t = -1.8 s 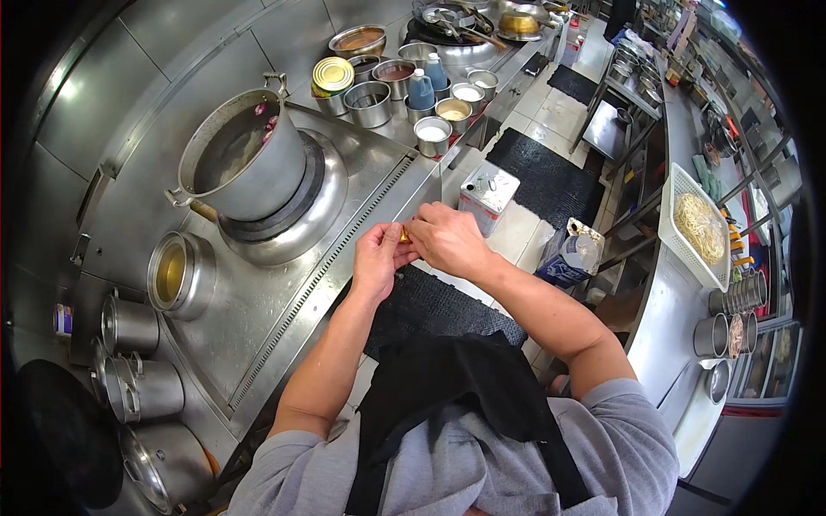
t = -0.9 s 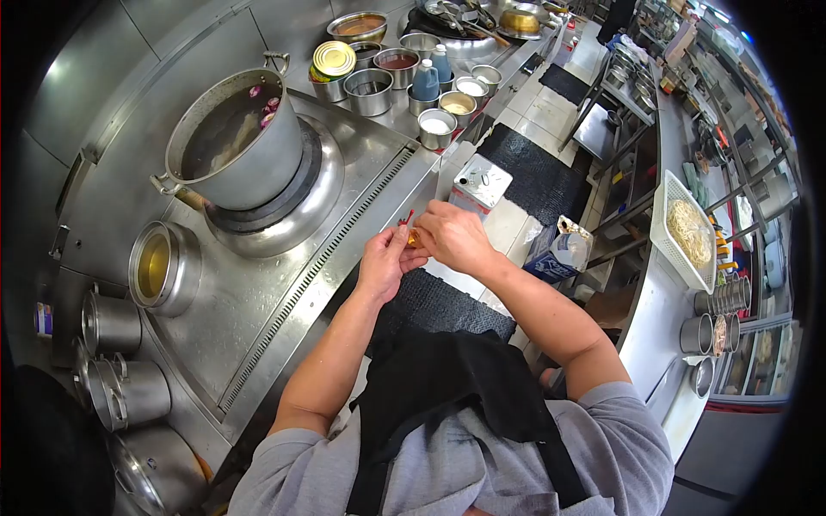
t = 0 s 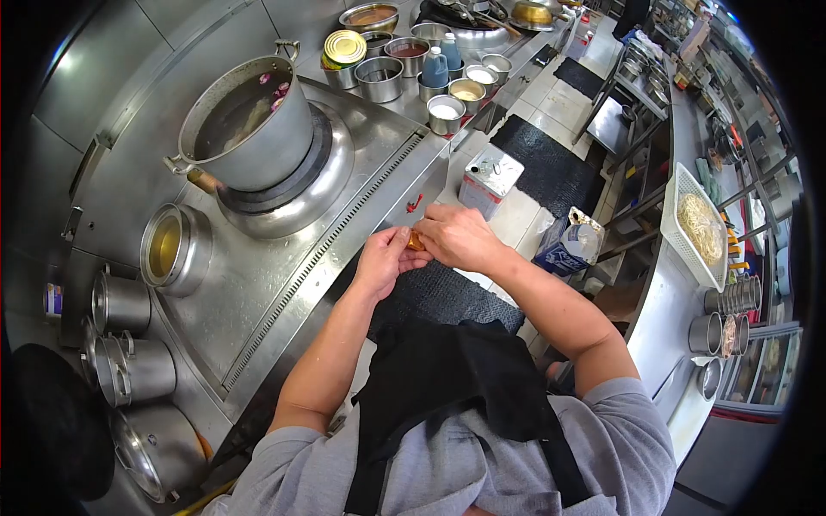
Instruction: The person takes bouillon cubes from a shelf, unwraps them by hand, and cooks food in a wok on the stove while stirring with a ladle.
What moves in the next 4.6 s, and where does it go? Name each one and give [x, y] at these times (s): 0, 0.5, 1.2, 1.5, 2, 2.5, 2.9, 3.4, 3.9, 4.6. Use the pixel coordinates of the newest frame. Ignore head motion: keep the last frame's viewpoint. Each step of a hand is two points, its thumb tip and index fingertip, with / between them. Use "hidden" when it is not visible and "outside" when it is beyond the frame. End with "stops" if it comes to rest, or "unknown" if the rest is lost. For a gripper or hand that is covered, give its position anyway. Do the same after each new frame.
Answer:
yellow foil bouillon cube wrapper: [414, 241] [426, 247] [461, 239] [469, 241] [462, 247] [388, 244] [291, 284] [395, 238] [542, 360] [603, 465]
small crumpled orange foil wrapper: hidden hidden hidden hidden hidden hidden hidden [447, 276] [548, 445] [555, 496]
left hand: [407, 228]/[422, 236] [416, 243]/[422, 239] [438, 244]/[443, 243] [447, 240]/[449, 233] [451, 244]/[451, 243] [380, 246]/[383, 251] [286, 277]/[289, 279] [381, 229]/[384, 230] [550, 346]/[547, 344] [614, 460]/[612, 458]
right hand: [427, 240]/[429, 236] [438, 242]/[443, 240] [479, 235]/[481, 235] [491, 235]/[492, 236] [480, 236]/[484, 237] [390, 250]/[396, 234] [312, 232]/[313, 232] [436, 285]/[434, 271] [545, 444]/[551, 439] [555, 497]/[556, 500]

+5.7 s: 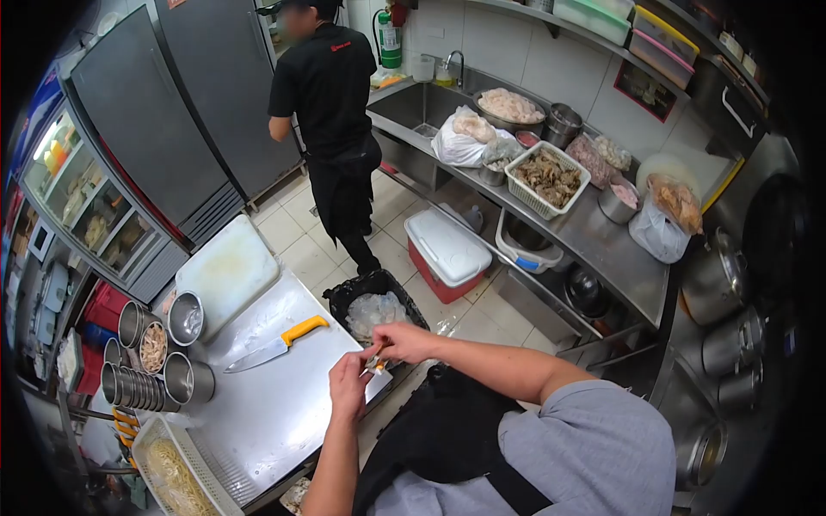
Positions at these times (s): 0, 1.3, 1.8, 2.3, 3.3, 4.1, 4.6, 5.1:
yellow foil bouillon cube wrapper: [376, 365] [377, 294] [351, 316] [371, 297] hidden hidden hidden hidden
left hand: [358, 354]/[371, 355] [375, 295]/[370, 289] [347, 319]/[345, 312] [368, 305]/[365, 300] [376, 355]/[357, 348] outside outside outside
right hand: [380, 356]/[380, 347] [413, 199]/[404, 194] [471, 145]/[478, 132] [453, 176]/[453, 166] [393, 315]/[380, 308] [379, 459]/[373, 455] [314, 510]/[310, 505] outside

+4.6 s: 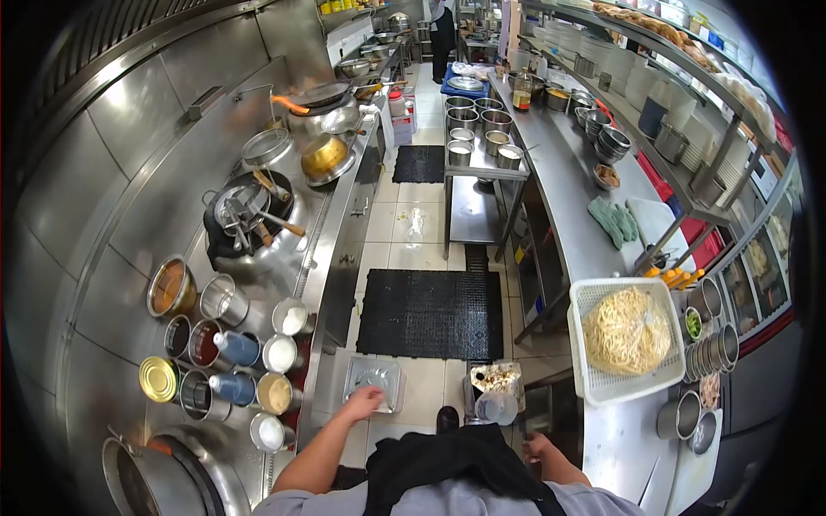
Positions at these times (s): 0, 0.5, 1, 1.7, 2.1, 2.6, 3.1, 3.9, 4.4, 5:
left hand: [383, 397]/[384, 394] [389, 288]/[391, 285] [394, 197]/[396, 197] [393, 153]/[395, 155] [402, 155]/[405, 158] [465, 161]/[468, 165] [481, 167]/[482, 171] [483, 163]/[484, 166] [387, 168]/[386, 172] [362, 128]/[366, 127]
right hand: [521, 444]/[523, 436] [503, 317]/[504, 308] [504, 253]/[508, 247] [460, 150]/[461, 152] [460, 176]/[463, 176] [474, 241]/[480, 245] [524, 340]/[535, 366] [481, 261]/[492, 274] [490, 142]/[493, 140] [401, 116]/[398, 117]

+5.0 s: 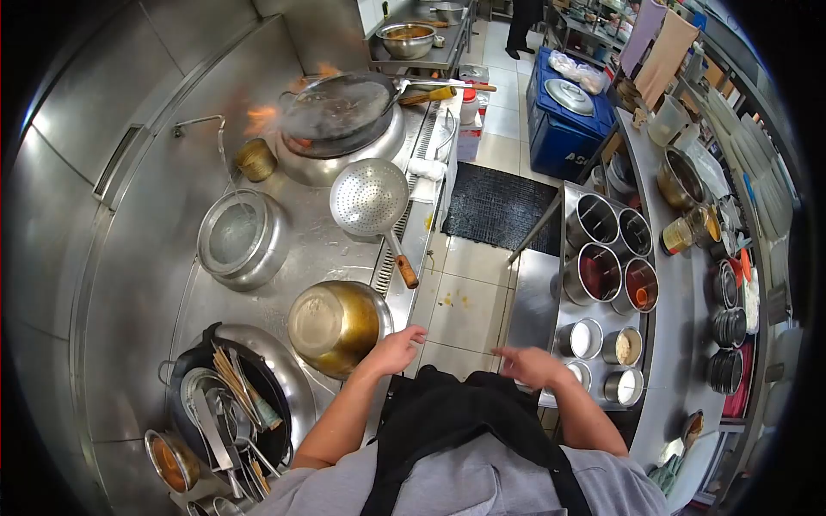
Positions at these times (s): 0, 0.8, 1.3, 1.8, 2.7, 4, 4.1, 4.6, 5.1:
long steel ladle with wooden handle: [441, 84] [441, 84] [441, 84] [441, 84] [438, 79] [433, 55] [427, 58] hidden hidden
left hand: [412, 350]/[422, 334] [497, 194]/[502, 193] [481, 135]/[477, 135] [466, 149]/[463, 153] [540, 151]/[532, 153] [590, 159]/[587, 165] [619, 158]/[619, 163] [678, 151]/[679, 154] [693, 145]/[694, 147]
right hand: [506, 372]/[499, 350] [582, 221]/[580, 207] [579, 149]/[580, 143] [571, 87]/[568, 85] [479, 84]/[474, 84] [462, 48]/[451, 50] [461, 50]/[452, 52] [503, 88]/[495, 92] [550, 121]/[541, 126]

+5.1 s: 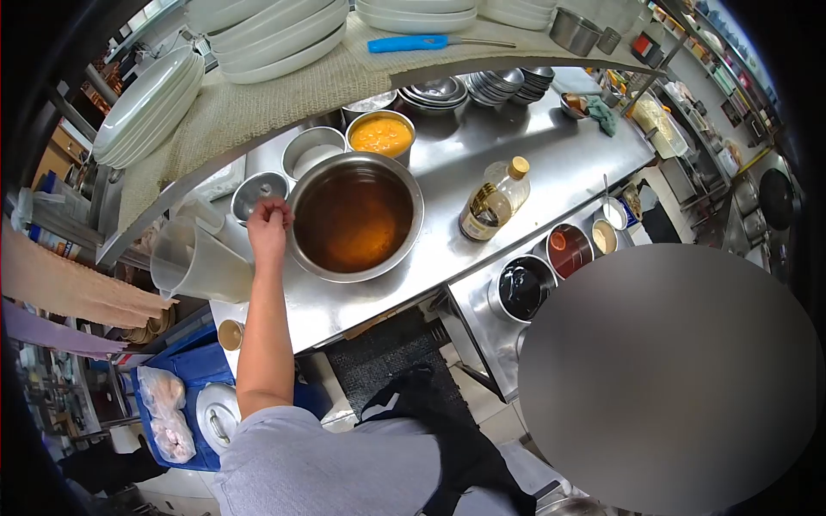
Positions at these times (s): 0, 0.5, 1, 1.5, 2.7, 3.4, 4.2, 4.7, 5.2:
steel canister of white starch: [312, 152] [312, 152] [305, 152] [298, 152] hidden [636, 428] [629, 455] [639, 466] [652, 468]
left hand: [276, 205]/[281, 200] [278, 154]/[279, 150] [283, 143]/[283, 142] [264, 139]/[265, 138] unknown
right hand: [570, 475]/[572, 473] [566, 463]/[565, 464] [541, 484]/[536, 487] outside unknown

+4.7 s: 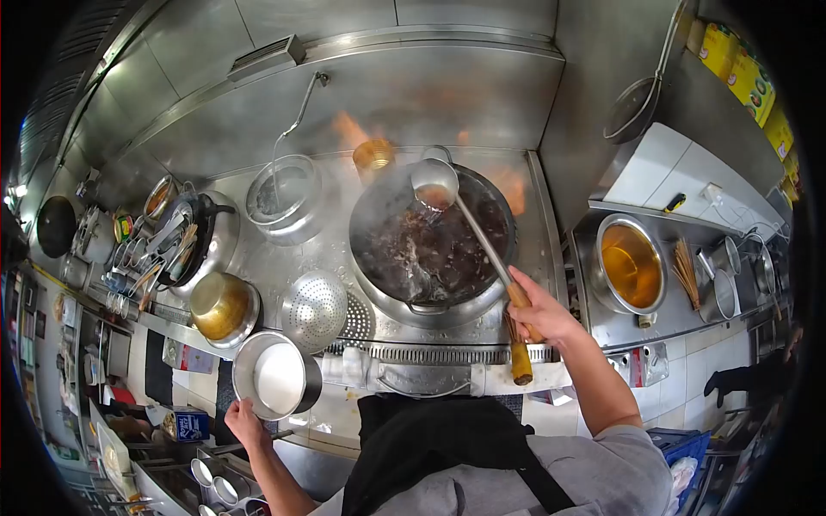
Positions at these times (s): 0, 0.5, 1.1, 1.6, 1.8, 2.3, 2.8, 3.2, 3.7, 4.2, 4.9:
long steel ladle with wooden handle: [476, 232] [322, 192] [228, 232] [240, 234] [248, 207] [226, 231] [232, 231] [248, 219] [226, 237] [243, 261] [301, 267]
steel canister of white starch: [276, 375] [260, 277] [257, 259] [259, 259] [244, 265] [246, 262] [245, 266] [250, 266] [265, 260] [268, 260] [256, 259]
left hand: [246, 398]/[250, 407] [243, 295]/[244, 291] [245, 267]/[245, 271] [243, 263]/[245, 265] [248, 251]/[246, 247] [254, 241]/[256, 238] [254, 246]/[253, 241] [250, 250]/[251, 244] [250, 266]/[252, 268] [249, 262]/[249, 259] [244, 251]/[246, 242]
right hand: [512, 313]/[511, 271] [338, 267]/[347, 226] [242, 252]/[244, 241] [253, 284]/[263, 252] [261, 260]/[263, 228] [237, 258]/[244, 243] [246, 282]/[257, 251] [253, 252]/[264, 231] [242, 264]/[244, 248] [259, 322]/[272, 287] [323, 344]/[320, 306]

